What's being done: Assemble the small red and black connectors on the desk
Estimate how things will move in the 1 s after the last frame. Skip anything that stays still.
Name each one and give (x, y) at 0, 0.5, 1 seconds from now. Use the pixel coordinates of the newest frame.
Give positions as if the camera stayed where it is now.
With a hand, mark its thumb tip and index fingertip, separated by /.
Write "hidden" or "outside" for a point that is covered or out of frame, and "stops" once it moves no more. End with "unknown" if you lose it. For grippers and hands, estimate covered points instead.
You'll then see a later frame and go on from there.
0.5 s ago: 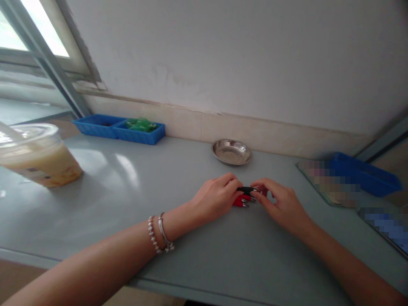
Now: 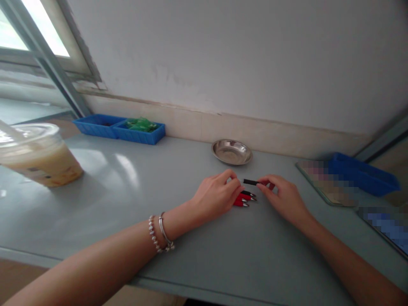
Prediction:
left hand: (242, 189)/(237, 191) (238, 190)/(240, 190) (242, 208)/(241, 204)

